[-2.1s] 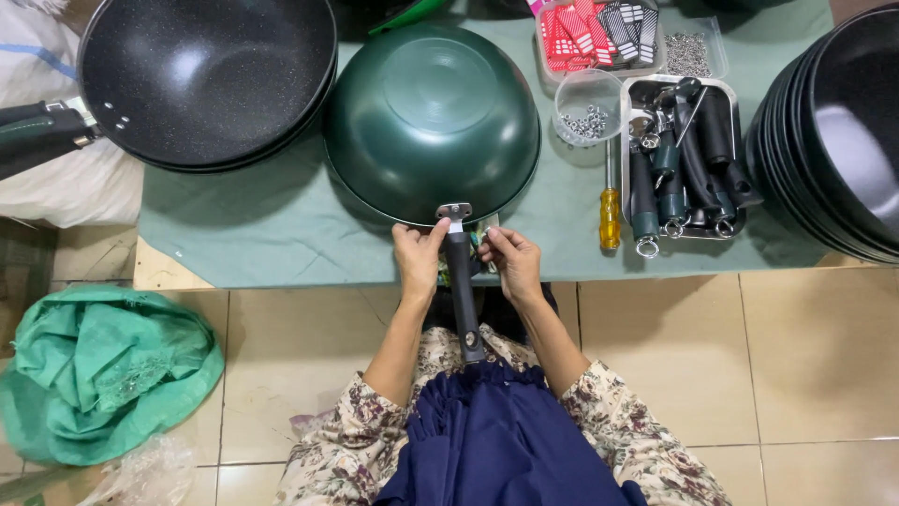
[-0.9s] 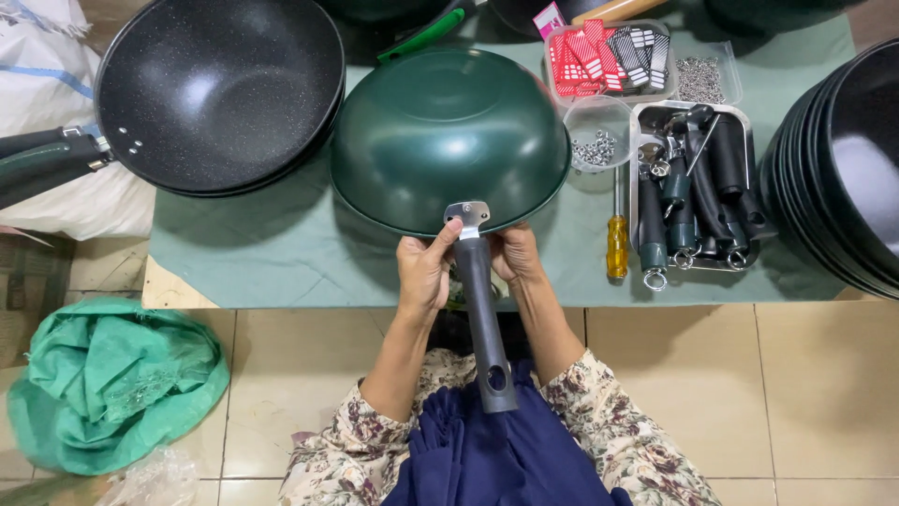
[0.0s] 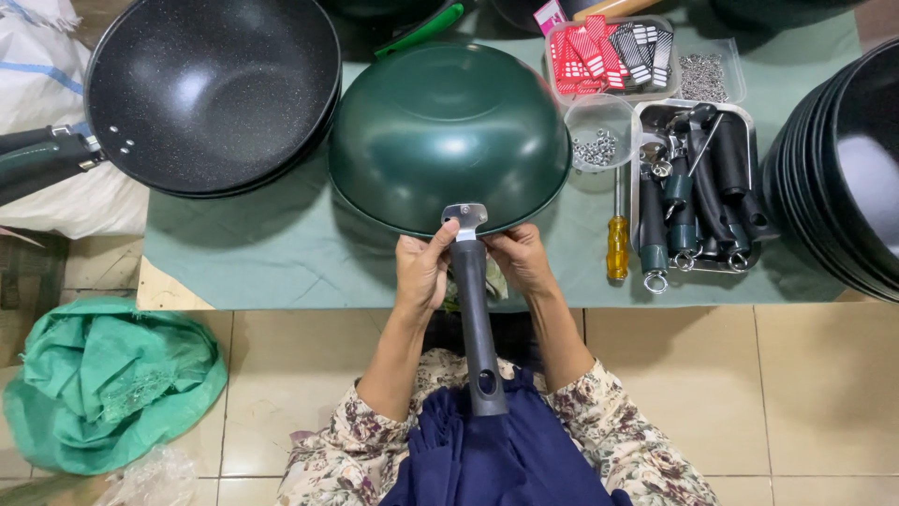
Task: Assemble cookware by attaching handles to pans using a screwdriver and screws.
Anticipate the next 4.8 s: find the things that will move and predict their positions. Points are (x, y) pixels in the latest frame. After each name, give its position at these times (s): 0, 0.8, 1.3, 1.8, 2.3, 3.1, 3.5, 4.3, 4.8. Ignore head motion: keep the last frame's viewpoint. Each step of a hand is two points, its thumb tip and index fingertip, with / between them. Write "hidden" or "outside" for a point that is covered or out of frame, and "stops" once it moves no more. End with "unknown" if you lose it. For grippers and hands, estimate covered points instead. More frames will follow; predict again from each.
small metal nut: hidden (533, 224) (477, 206) (478, 205) (478, 208) hidden hidden hidden hidden
right hand: (485, 237)/(484, 226) (535, 230)/(536, 214) (484, 211)/(482, 201) (484, 211)/(485, 202) (488, 215)/(485, 205) (521, 230)/(485, 214) (521, 223)/(488, 219) (482, 214)/(486, 214) (478, 213)/(484, 215)

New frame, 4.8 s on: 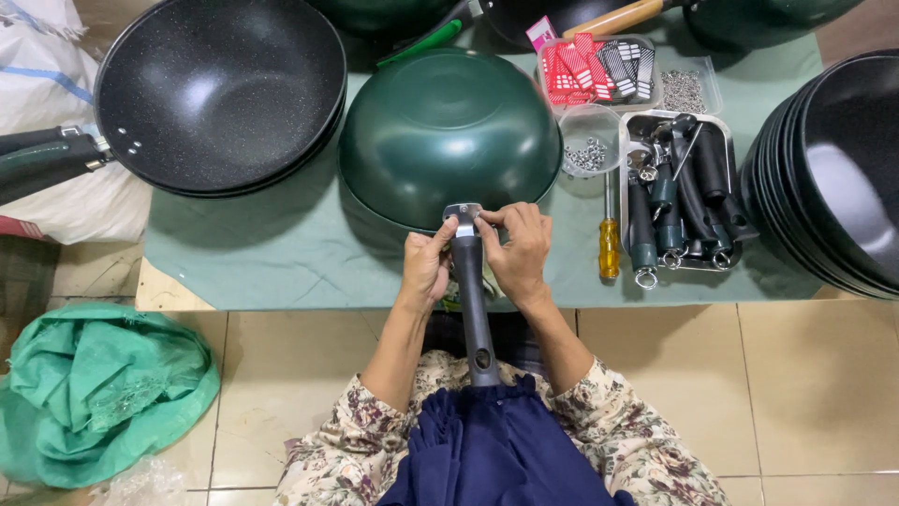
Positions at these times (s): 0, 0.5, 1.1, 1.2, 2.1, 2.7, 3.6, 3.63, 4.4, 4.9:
left hand: (456, 230)/(447, 215) (458, 231)/(443, 215) (496, 226)/(495, 199) (525, 201)/(532, 180) (579, 132)/(571, 127) (578, 134)/(570, 125) (522, 224)/(517, 218) (522, 227)/(516, 219) (438, 237)/(439, 246) (438, 226)/(431, 232)
right hand: (478, 218)/(484, 220) (474, 238)/(473, 237) (502, 223)/(502, 219) (542, 201)/(542, 197) (590, 132)/(594, 136) (587, 129)/(593, 134) (533, 196)/(523, 195) (533, 197)/(522, 197) (522, 250)/(520, 247) (524, 249)/(530, 265)

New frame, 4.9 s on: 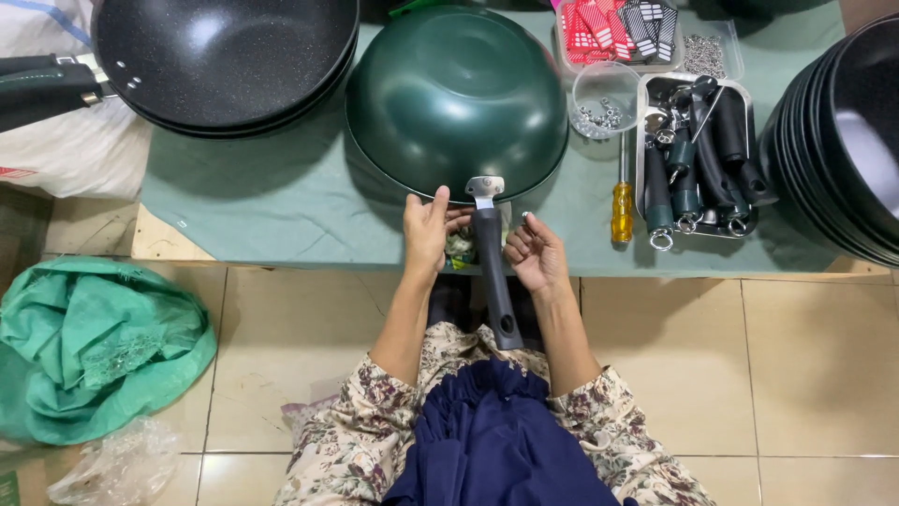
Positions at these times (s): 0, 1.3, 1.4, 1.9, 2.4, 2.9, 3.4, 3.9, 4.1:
green wok with dark handle: (457, 104) (448, 117) (448, 116) (450, 113) (450, 112) (446, 111) stops
left hand: (442, 189)/(434, 196) (462, 204)/(450, 199) (461, 204)/(448, 198) (459, 194)/(442, 192) (459, 189)/(442, 188) (458, 187)/(444, 186) stops
right hand: (527, 214)/(532, 230) (465, 214)/(466, 214) (465, 220)/(464, 218) (479, 218)/(474, 213) (576, 207)/(561, 188) (476, 187)/(468, 182) (470, 185)/(452, 186) (459, 191)/(451, 195) (456, 188)/(459, 190)

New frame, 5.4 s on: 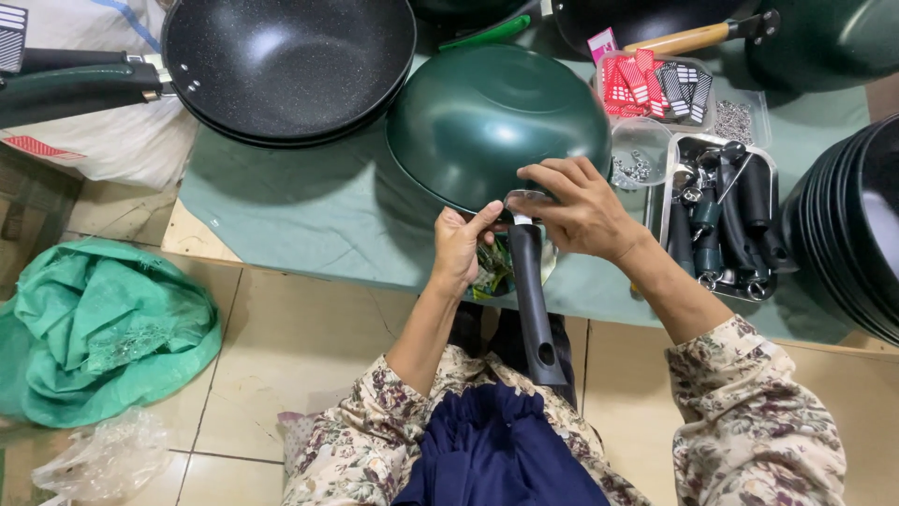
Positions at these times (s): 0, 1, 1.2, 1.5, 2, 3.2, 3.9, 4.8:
green wok with dark handle: (499, 129) (504, 135) (506, 136) (506, 139) (508, 150) (533, 223) (543, 236) (550, 190)
green patterned cloth: (497, 266) (497, 266) (497, 266) (497, 266) (497, 266) hidden (591, 257) (615, 257)
left hand: (499, 209)/(490, 203) (496, 212)/(487, 207) (497, 212)/(488, 206) (499, 213)/(490, 204) (497, 217)/(486, 208) (439, 282)/(432, 293) (384, 292)/(388, 299) (398, 195)/(411, 195)
right hand: (541, 197)/(514, 205) (557, 201)/(532, 226) (553, 201)/(516, 210) (516, 207)/(512, 213) (504, 218)/(510, 218) (524, 262)/(544, 241) (650, 215)/(646, 219) (697, 169)/(708, 148)

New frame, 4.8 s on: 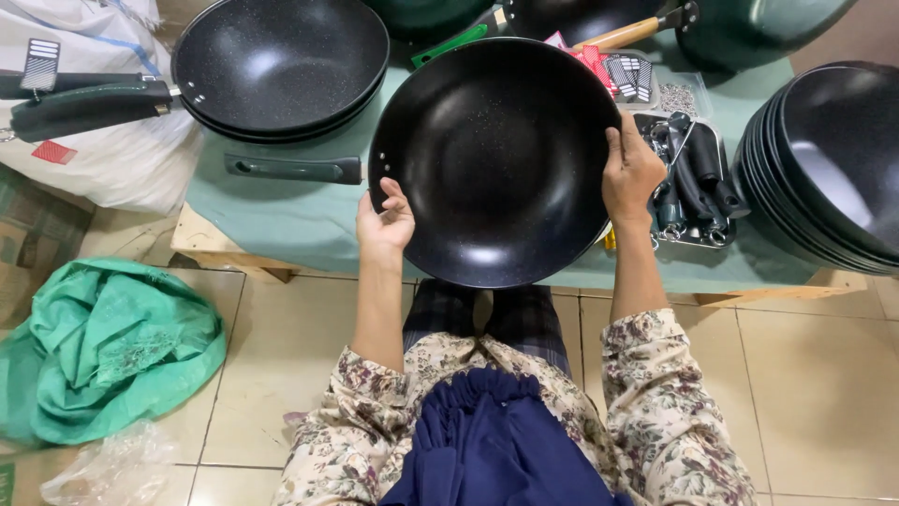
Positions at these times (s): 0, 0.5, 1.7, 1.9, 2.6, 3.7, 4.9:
green wok with dark handle: (496, 163) (482, 170) (470, 194) (470, 194) (470, 194) (478, 212) (478, 216)
yellow-handled screwdriver: (606, 224) (606, 224) (606, 224) (608, 242) (586, 340) (437, 190) (431, 194)
left hand: (371, 191)/(383, 191) (370, 194)/(392, 185) (601, 279)/(612, 264) (593, 269)/(592, 248) (595, 309)/(595, 285) (352, 209)/(348, 197) (357, 210)/(354, 210)
right hand: (613, 129)/(618, 111) (570, 117)/(572, 105) (630, 260)/(626, 251) (608, 266)/(614, 248) (582, 381)/(587, 354) (458, 193)/(455, 175) (454, 193)/(447, 176)

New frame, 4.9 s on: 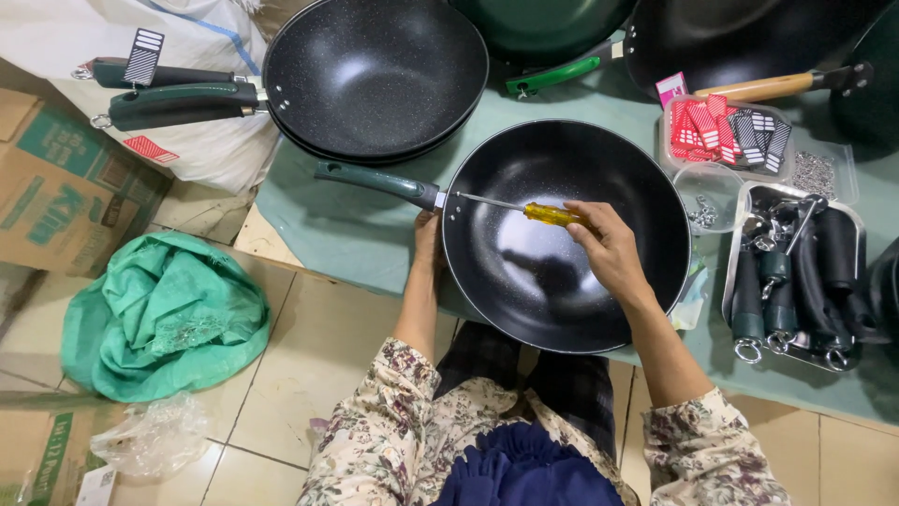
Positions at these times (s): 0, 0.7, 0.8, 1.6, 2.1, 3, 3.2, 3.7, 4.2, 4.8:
green wok with dark handle: (566, 236) (565, 234) (565, 234) (562, 230) (562, 229) (559, 229) (558, 228) (551, 222) stops
yellow-handled screwdriver: (531, 211) (531, 208) (531, 207) (530, 204) (530, 198) (527, 200) (526, 200) (523, 198) stops
right hand: (572, 223)/(567, 202) (580, 228)/(576, 202) (582, 219)/(584, 194) (588, 214)/(587, 193) (590, 217)/(593, 192) (591, 209)/(589, 194) (590, 208)/(587, 194) (584, 201)/(581, 188) (581, 199)/(577, 186) (579, 205)/(574, 185)

